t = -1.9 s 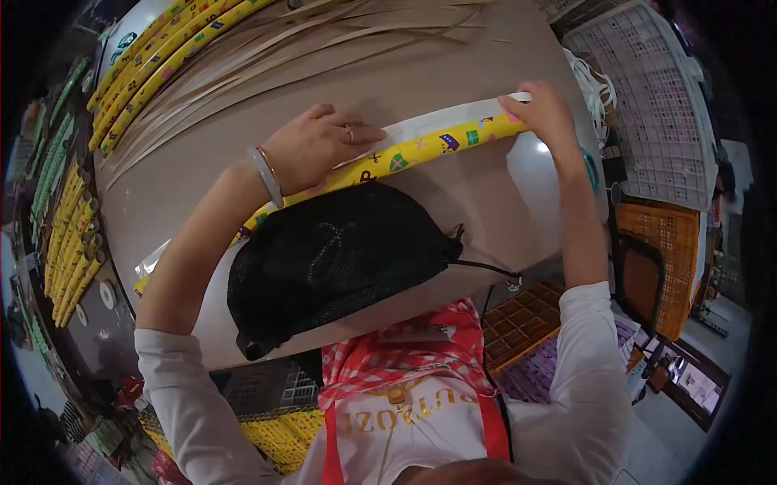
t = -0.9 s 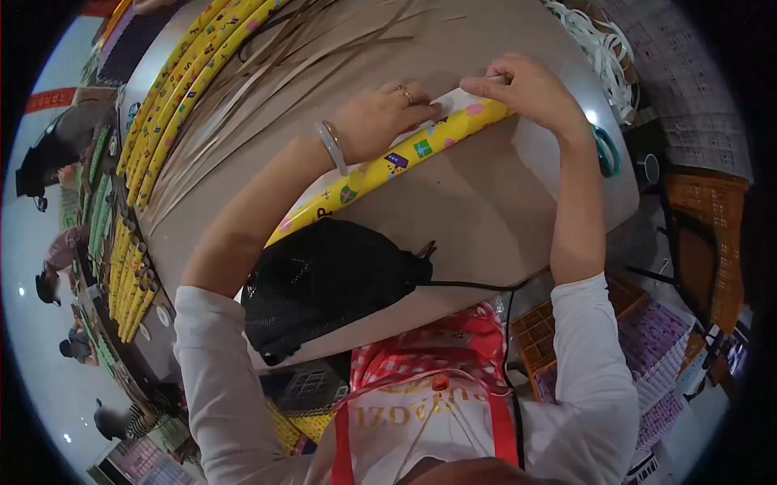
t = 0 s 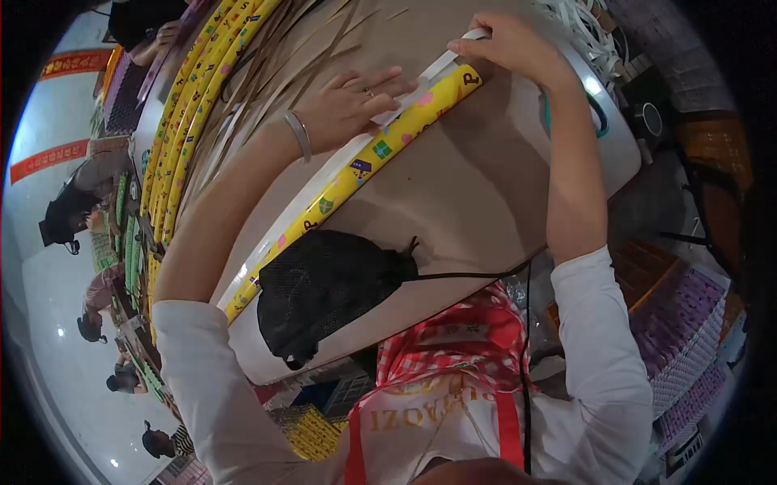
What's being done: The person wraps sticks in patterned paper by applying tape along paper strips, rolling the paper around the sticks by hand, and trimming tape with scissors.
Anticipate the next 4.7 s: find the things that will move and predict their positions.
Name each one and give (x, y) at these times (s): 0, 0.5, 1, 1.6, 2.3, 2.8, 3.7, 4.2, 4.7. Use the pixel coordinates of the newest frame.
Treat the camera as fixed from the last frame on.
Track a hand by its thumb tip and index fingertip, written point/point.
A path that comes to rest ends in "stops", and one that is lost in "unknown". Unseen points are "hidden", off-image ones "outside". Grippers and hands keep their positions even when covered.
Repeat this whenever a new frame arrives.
yellow patterned paper roll: (323, 207) (326, 205) (324, 205) (326, 203) (374, 155) (375, 153) (376, 153) (366, 161) (326, 196)
teal-handled scissors: (592, 112) (592, 112) (592, 112) (555, 116) (544, 118) (514, 88) (500, 89) (514, 99) (564, 125)
left hand: (371, 126)/(392, 109) (371, 126)/(427, 92) (376, 129)/(428, 92) (376, 119)/(422, 82) (406, 101)/(425, 89) (402, 100)/(420, 91) (395, 106)/(420, 89) (392, 108)/(421, 85) (366, 120)/(425, 72)
right hand: (454, 45)/(480, 47) (454, 46)/(477, 42) (455, 47)/(474, 36) (535, 64)/(551, 55) (568, 125)/(554, 105) (537, 85)/(523, 73) (523, 92)/(512, 70) (540, 106)/(526, 74) (556, 139)/(549, 110)

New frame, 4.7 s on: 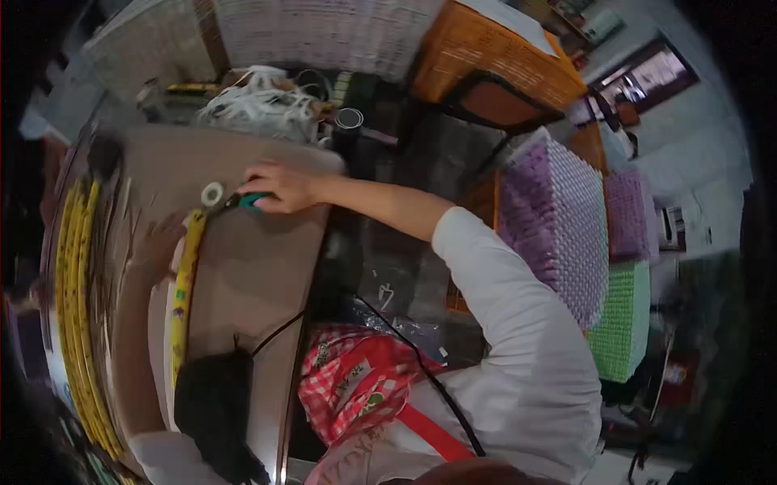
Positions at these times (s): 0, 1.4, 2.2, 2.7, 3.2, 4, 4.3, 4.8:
yellow patterned paper roll: (178, 346) (174, 402) (176, 375) (177, 371) (178, 370) (178, 372) (177, 404) (184, 405)
teal-handled scissors: (239, 200) hidden hidden hidden (206, 184) stops
left hand: (171, 282)/(182, 229) (202, 484)/(185, 484) (195, 451)/(182, 449) (194, 449)/(181, 446) (195, 448)/(181, 446) (194, 453)/(178, 450) outside outside
right hand: (259, 207)/(244, 195) (208, 218)/(193, 189) (189, 166)/(179, 164) (161, 197)/(156, 187) (153, 284)/(151, 281) (146, 281)/(145, 278) (144, 345)/(140, 339) (186, 479)/(181, 473)

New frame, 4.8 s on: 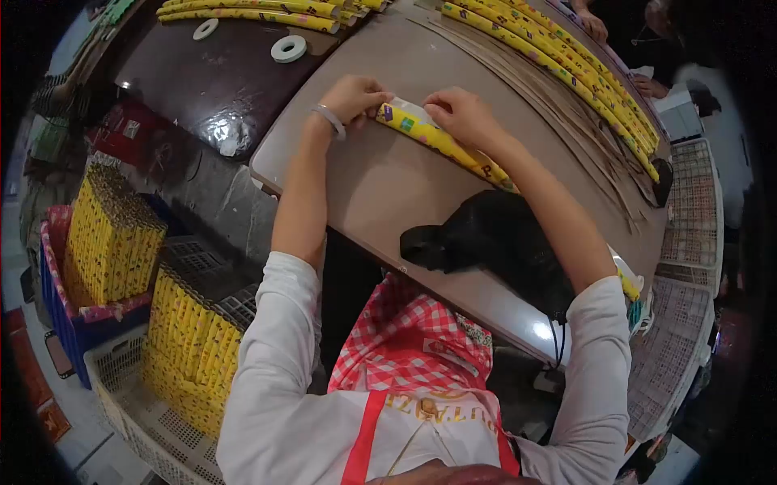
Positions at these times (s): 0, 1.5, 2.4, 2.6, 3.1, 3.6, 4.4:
yellow patterned paper roll: (507, 182) (519, 184) (528, 188) (548, 198) (537, 190) stops
white tape backing strip: hidden hidden (403, 101) (465, 120) (654, 303) hidden hidden
left hand: (392, 96)/(383, 103) (384, 101)/(387, 104) (385, 101)/(388, 105) (389, 100)/(386, 108) (384, 97)/(384, 101) (348, 130)/(339, 103) (365, 146)/(349, 116)
right hand: (431, 110)/(432, 103) (393, 98)/(405, 97) (414, 96)/(423, 96) (494, 122)/(496, 127) (668, 331)/(668, 335) (652, 271)/(655, 264) (547, 120)/(548, 122)

